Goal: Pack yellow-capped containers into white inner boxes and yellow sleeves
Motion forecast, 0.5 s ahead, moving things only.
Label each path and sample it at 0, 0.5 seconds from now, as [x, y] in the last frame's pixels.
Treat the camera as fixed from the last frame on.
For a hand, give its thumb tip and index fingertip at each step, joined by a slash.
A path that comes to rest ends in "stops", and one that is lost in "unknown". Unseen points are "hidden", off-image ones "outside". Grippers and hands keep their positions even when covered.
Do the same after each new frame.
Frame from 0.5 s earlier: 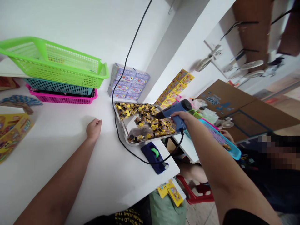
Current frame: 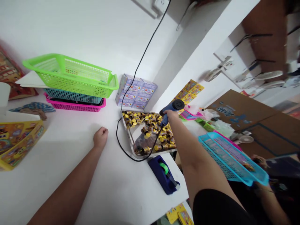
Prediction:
blue corded heat gun: [171, 117] [157, 109]

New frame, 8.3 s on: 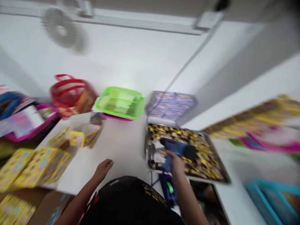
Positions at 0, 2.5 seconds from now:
bunch of yellow-capped containers: [187, 147] [169, 144]
right hand: [160, 145]/[160, 147] [183, 142]/[182, 140]

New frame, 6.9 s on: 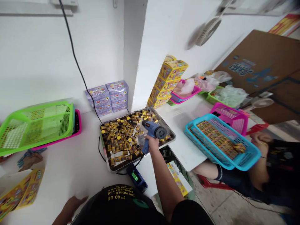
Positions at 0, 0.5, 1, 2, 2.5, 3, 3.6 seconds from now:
blue corded heat gun: hidden [112, 136] [89, 150] [76, 164] [77, 162] [80, 163] [85, 160]

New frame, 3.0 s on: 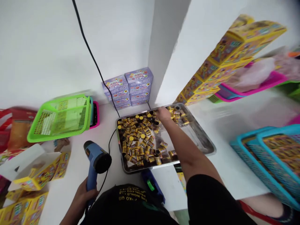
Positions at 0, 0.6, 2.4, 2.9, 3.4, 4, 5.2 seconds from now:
blue corded heat gun: [96, 159] [101, 157] hidden hidden [103, 159] [94, 163] [202, 141]
right hand: [158, 112]/[156, 111] [134, 121]/[133, 119] unknown

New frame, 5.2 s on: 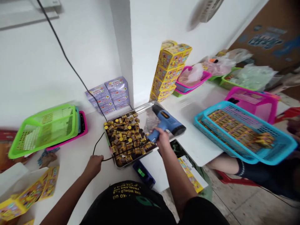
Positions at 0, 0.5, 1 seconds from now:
left hand: [98, 162]/[103, 162] [96, 140]/[98, 140] [117, 125]/[120, 126]
right hand: [153, 127]/[156, 128] [157, 131]/[160, 133] unknown

